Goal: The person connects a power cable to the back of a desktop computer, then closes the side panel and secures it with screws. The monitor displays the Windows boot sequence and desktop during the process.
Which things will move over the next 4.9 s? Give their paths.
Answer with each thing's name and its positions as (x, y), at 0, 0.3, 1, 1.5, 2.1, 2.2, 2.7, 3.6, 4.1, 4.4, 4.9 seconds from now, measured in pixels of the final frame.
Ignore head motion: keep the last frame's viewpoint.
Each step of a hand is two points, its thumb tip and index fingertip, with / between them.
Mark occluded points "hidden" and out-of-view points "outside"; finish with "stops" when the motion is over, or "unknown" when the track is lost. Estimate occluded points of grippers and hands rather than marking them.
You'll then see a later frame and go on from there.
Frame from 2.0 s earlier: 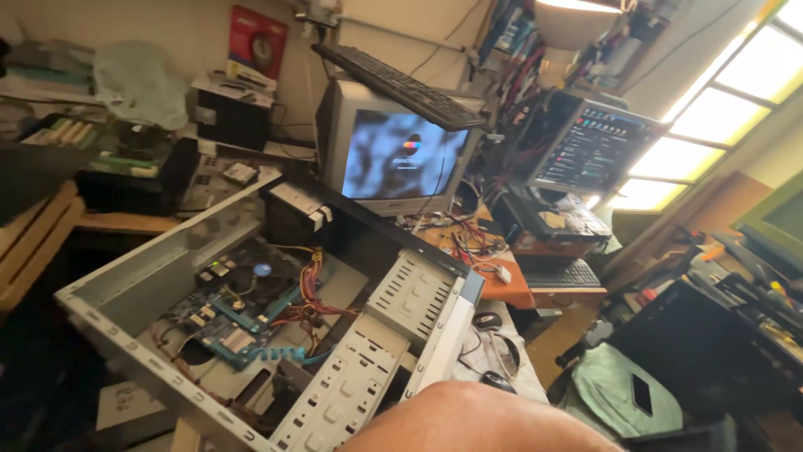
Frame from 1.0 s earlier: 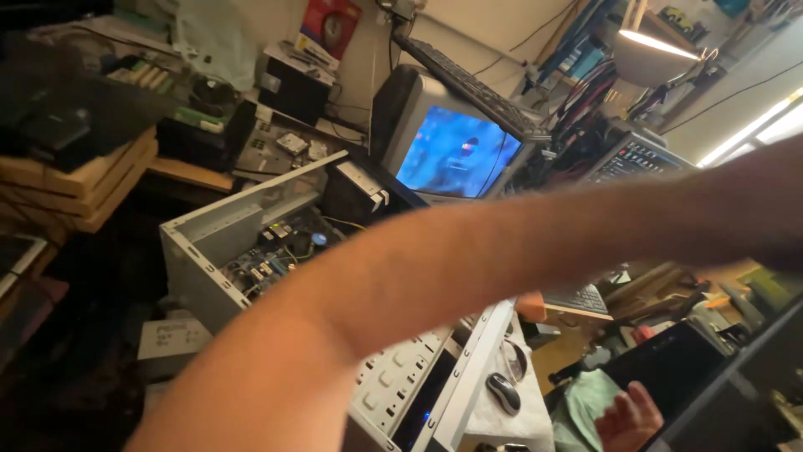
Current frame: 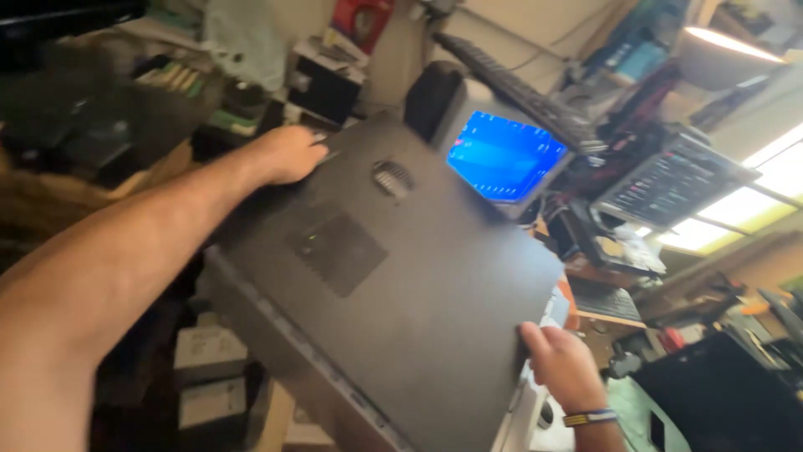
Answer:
black vented computer side panel: (395, 279) (380, 291) (372, 290) (372, 287) (379, 287) (378, 288) (376, 288) (383, 293) (411, 305) stops
black and silver wired mouse: (545, 414) (545, 414) (545, 414) (545, 414) (545, 414) (545, 414) (545, 414) (545, 414) (545, 414) (545, 414) (538, 399)
left hand: (327, 147)/(306, 151) (309, 163)/(292, 171) (310, 176)/(292, 191) (314, 177)/(298, 194) (320, 181)/(306, 195) (320, 181)/(303, 198) (327, 191)/(308, 182) (334, 205)/(303, 195) unknown
right hand: (526, 327)/(531, 362) (503, 328)/(526, 364) (492, 318)/(524, 356) (496, 316)/(527, 355) (506, 325)/(535, 368) (505, 326)/(533, 368) (530, 355)/(562, 405) (529, 359)/(557, 408) (549, 423)/(551, 436) (504, 413)/(512, 403) (528, 419)/(542, 389)

